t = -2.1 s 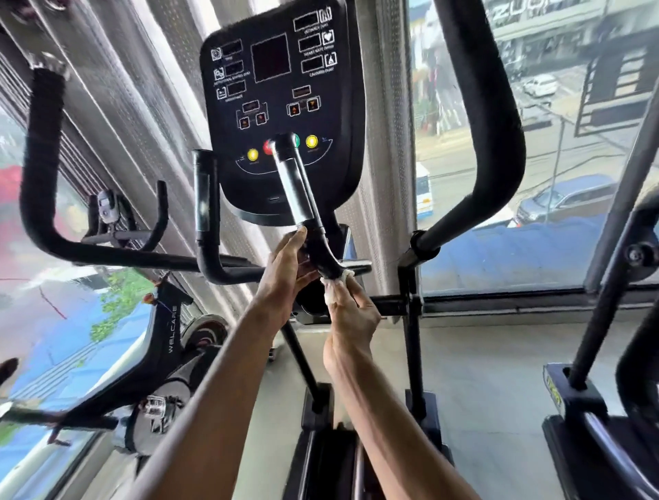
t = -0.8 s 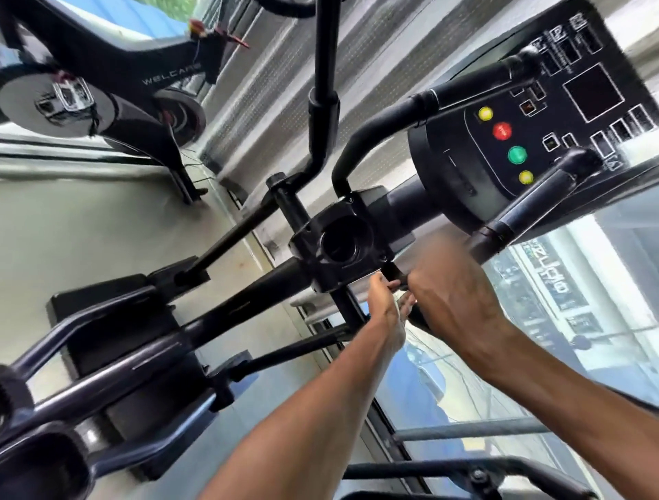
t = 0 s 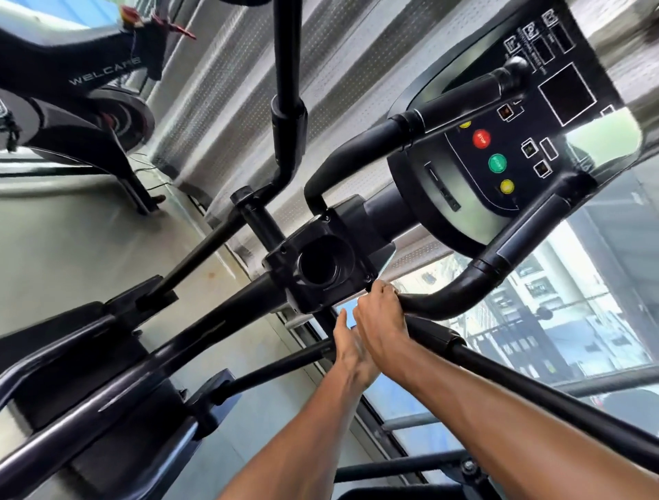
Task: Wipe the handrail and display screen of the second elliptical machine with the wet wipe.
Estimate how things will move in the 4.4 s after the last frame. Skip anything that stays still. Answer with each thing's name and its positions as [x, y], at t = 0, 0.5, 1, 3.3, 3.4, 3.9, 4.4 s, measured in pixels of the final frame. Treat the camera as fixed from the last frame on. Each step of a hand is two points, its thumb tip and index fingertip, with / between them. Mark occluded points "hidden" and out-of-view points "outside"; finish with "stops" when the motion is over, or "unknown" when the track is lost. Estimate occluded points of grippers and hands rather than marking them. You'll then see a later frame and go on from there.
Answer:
white wet wipe: hidden hidden hidden [496, 280] [487, 282] [431, 289] [391, 307]

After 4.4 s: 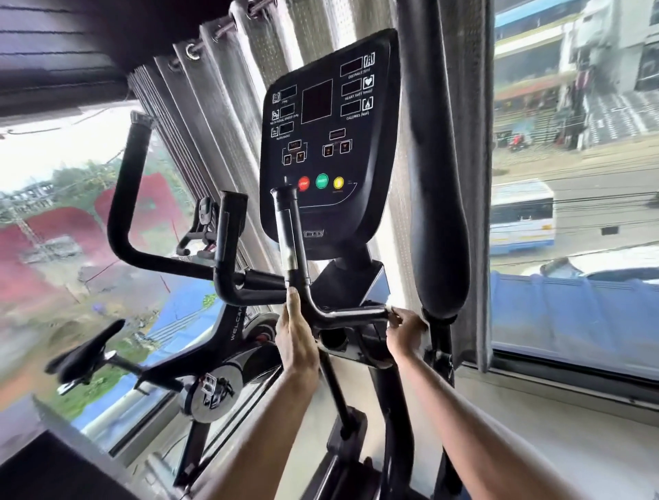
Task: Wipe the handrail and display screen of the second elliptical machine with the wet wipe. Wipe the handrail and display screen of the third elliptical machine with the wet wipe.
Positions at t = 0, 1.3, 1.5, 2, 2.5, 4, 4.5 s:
white wet wipe: [392, 315] [311, 267] [242, 311] outside hidden hidden hidden
left hand: [291, 286]/[298, 280] [271, 275]/[296, 282] [235, 299]/[255, 300] outside unknown
right hand: [390, 321]/[389, 320] [302, 280]/[299, 273] [246, 314]/[249, 309] outside unknown

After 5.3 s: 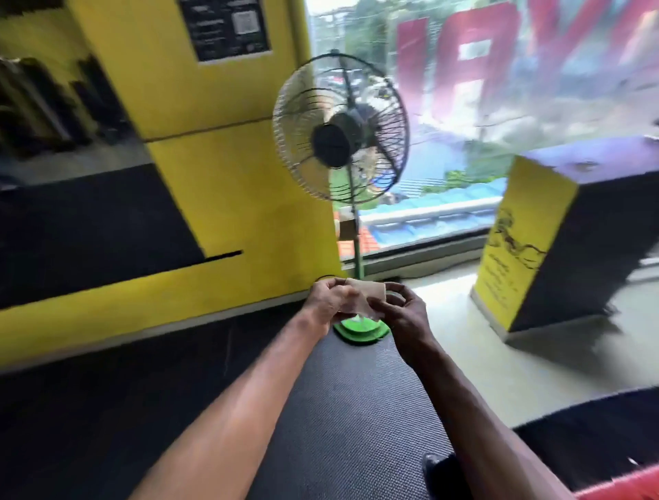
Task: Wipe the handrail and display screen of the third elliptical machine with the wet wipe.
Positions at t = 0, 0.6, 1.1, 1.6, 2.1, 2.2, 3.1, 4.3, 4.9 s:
white wet wipe: [364, 296] [514, 228] outside outside outside outside outside outside outside
left hand: [358, 294]/[355, 290] [505, 220]/[514, 219] outside outside outside outside outside outside outside
right hand: [364, 306]/[377, 292] [519, 238]/[530, 233] outside outside outside outside outside outside outside

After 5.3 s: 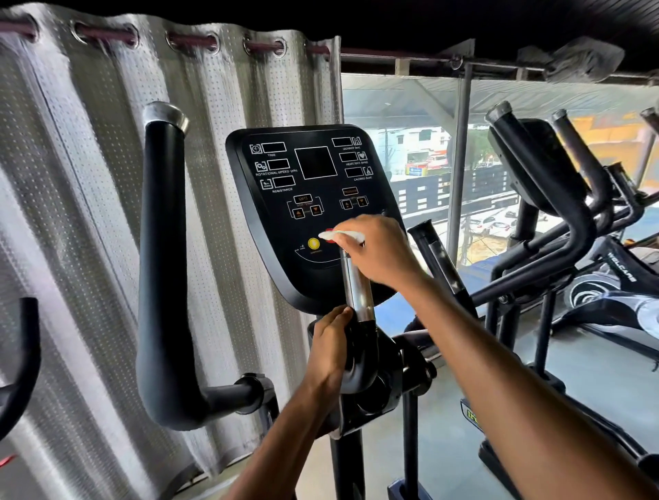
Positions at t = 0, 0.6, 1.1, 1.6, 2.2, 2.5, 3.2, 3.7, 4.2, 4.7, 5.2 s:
white wet wipe: [342, 236] [354, 245] [363, 279] [376, 293] [376, 303] [360, 290] [367, 333] [350, 349] [378, 347] [380, 361] [373, 369]
left hand: [352, 310]/[366, 314] [350, 313]/[367, 320] [336, 241]/[344, 228] [342, 238]/[354, 236] [345, 245]/[352, 236] [344, 252]/[347, 240] [350, 273]/[341, 247] [336, 369]/[351, 358] [333, 387]/[355, 368] [339, 391]/[354, 367] [343, 383]/[355, 378]
right hand: [339, 232]/[334, 229] [364, 262]/[365, 250] [362, 296]/[363, 281] [374, 313]/[377, 301] [373, 324]/[376, 315] [357, 310]/[362, 296] [372, 352]/[377, 343] [355, 355]/[348, 347] [377, 364]/[380, 350] [386, 373]/[389, 361] [378, 380]/[375, 370]

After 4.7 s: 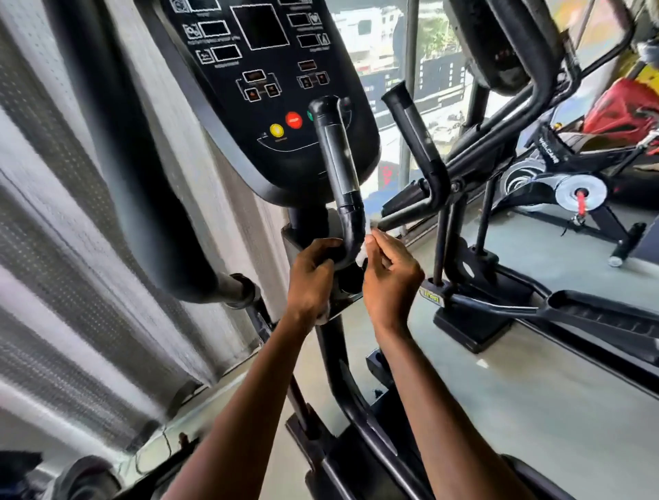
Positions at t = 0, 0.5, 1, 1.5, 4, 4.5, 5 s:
white wet wipe: [369, 231] [360, 244] [365, 242] [365, 234] hidden hidden hidden
left hand: [330, 270]/[341, 246] [335, 259]/[345, 253] [330, 193]/[345, 199] [352, 194]/[334, 195] unknown
right hand: [376, 240]/[377, 229] [366, 252]/[361, 245] [361, 262]/[365, 250] [366, 254]/[367, 243] unknown

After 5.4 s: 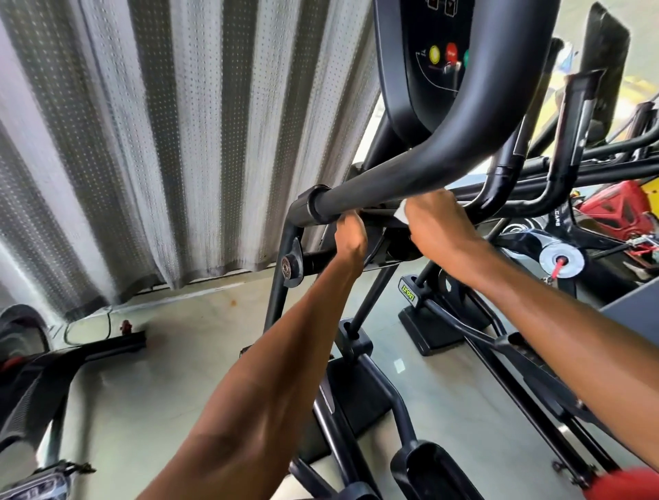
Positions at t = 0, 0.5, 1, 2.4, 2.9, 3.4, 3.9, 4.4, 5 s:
white wet wipe: [402, 212] [423, 215] [436, 236] [401, 231] [384, 239] [457, 224] [477, 216] [391, 224] [440, 216]
left hand: [348, 201]/[352, 211] [372, 197]/[381, 206] [408, 186]/[404, 207] [432, 206]/[437, 214] [426, 208]/[441, 218] [425, 205]/[432, 212] [475, 194]/[470, 203] [512, 202]/[510, 211] [488, 200]/[497, 209]
right hand: [427, 210]/[420, 207] [450, 227]/[440, 221] [452, 239]/[464, 236] [388, 227]/[389, 227] [377, 230]/[379, 230] [451, 236]/[455, 231] [464, 231]/[471, 227] [394, 231]/[392, 223] [437, 228]/[437, 220]

